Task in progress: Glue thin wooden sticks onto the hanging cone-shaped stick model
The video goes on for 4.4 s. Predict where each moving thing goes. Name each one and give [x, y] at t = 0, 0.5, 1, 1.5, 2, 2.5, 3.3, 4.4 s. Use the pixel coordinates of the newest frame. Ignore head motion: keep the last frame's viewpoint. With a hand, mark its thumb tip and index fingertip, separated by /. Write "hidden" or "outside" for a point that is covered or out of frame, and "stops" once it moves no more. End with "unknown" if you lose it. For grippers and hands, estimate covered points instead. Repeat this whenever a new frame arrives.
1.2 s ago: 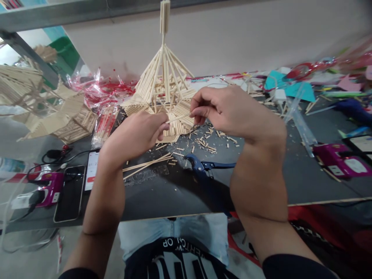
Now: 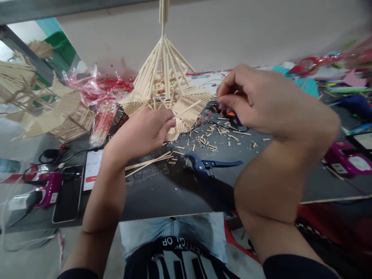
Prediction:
thin wooden stick: [186, 110] [202, 84] [181, 84] [170, 91] [170, 89] stops
left hand: [172, 124]/[167, 137] [192, 109]/[193, 121] [183, 102]/[190, 111] [173, 104]/[178, 108] [172, 103]/[175, 102] stops
right hand: [220, 103]/[223, 104] [215, 105]/[227, 104] [176, 78]/[181, 87] [169, 84]/[176, 87] [169, 80]/[179, 81] [169, 80]/[172, 85] [169, 79]/[172, 88] [190, 62]/[189, 77]

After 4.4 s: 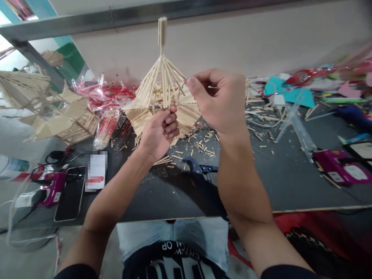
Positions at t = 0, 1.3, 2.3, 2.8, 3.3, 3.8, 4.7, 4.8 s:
thin wooden stick: [169, 97] hidden hidden [172, 151] [163, 159] [177, 160] [179, 156] [180, 156]
left hand: [172, 110]/[175, 111] [172, 157]/[171, 163] [170, 159]/[170, 164] [165, 157]/[170, 149] [163, 157]/[166, 161] [171, 164]/[174, 165] [162, 162]/[166, 158] [162, 161]/[166, 158]
right hand: [185, 78]/[186, 89] [175, 159]/[179, 161] [175, 160]/[179, 163] [184, 155]/[190, 155] [175, 168]/[178, 162] [184, 159]/[186, 157] [197, 156]/[199, 154] [196, 156]/[198, 154]

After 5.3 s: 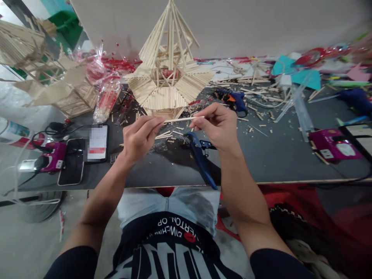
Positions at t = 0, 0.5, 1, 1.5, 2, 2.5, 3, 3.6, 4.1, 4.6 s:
thin wooden stick: [179, 120] [181, 120] [183, 122] [180, 122] [186, 126] stops
blue-handled cutting pliers: [199, 150] [199, 150] [208, 150] [189, 147] [184, 145] [185, 143] [181, 142] stops
left hand: [161, 125]/[165, 120] [163, 128]/[165, 124] [166, 130]/[167, 128] [163, 128]/[167, 128] [166, 132]/[173, 129] [163, 132]/[175, 126] [164, 132]/[174, 129] stops
right hand: [192, 120]/[195, 119] [203, 157]/[217, 139] [210, 161]/[208, 153] [191, 156]/[186, 164] [187, 153]/[183, 161] [189, 153]/[185, 162] [187, 153]/[184, 163] [187, 153]/[184, 164] [183, 152]/[182, 163] [183, 152]/[181, 162]

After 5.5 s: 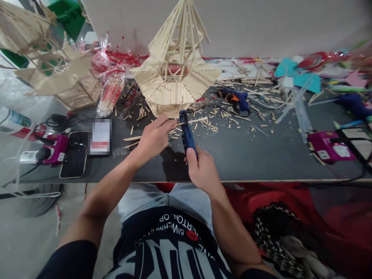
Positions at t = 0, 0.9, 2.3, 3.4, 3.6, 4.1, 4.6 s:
thin wooden stick: [191, 122] [189, 122] [171, 120] [191, 40] [178, 47] [180, 37] [180, 41]
blue-handled cutting pliers: [188, 138] [188, 139] [191, 149] [190, 136] stops
left hand: [171, 126]/[178, 125] [168, 127]/[176, 125] [171, 122]/[174, 122] [185, 55]/[184, 36] [185, 53]/[182, 33] [176, 32]/[171, 42] [182, 40]/[175, 57]
right hand: [188, 149]/[185, 158] [186, 148]/[184, 157] [190, 157]/[202, 146] [190, 81]/[193, 29] [181, 70]/[179, 28] [183, 60]/[183, 13] [184, 61]/[179, 21]

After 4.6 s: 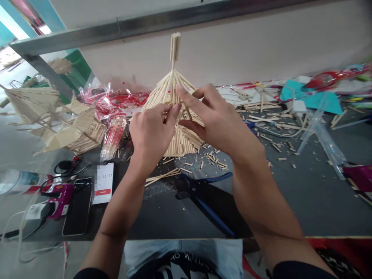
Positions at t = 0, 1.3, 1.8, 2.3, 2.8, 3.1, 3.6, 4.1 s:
thin wooden stick: [177, 105] [177, 105] [178, 107] [178, 107] [178, 107] [177, 113] [158, 115] [139, 113]
left hand: [178, 105]/[173, 115] [178, 105]/[174, 114] [179, 107]/[174, 115] [177, 113]/[173, 112] [173, 113]/[171, 110] [176, 118]/[174, 114] [166, 126]/[162, 116] [150, 118]/[141, 112]
right hand: [183, 120]/[173, 91] [180, 121]/[175, 92] [177, 122]/[175, 96] [179, 124]/[179, 95] [179, 123]/[178, 96] [183, 129]/[186, 94] [241, 108]/[244, 107] unknown

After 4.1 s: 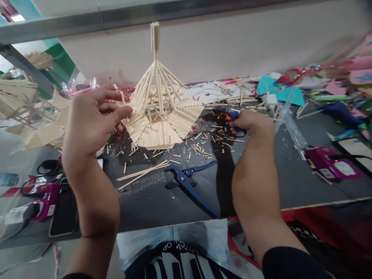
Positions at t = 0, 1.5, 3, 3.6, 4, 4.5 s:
thin wooden stick: [124, 104] [128, 100] [130, 99] [133, 100] [129, 93] [126, 93]
blue hot glue gun with orange trigger: hidden [213, 70] [221, 68] [208, 78] stops
left hand: [135, 109]/[126, 103] [137, 106]/[132, 101] [147, 109]/[134, 105] [144, 110]/[138, 105] [146, 100]/[135, 101] [146, 99]/[133, 100]

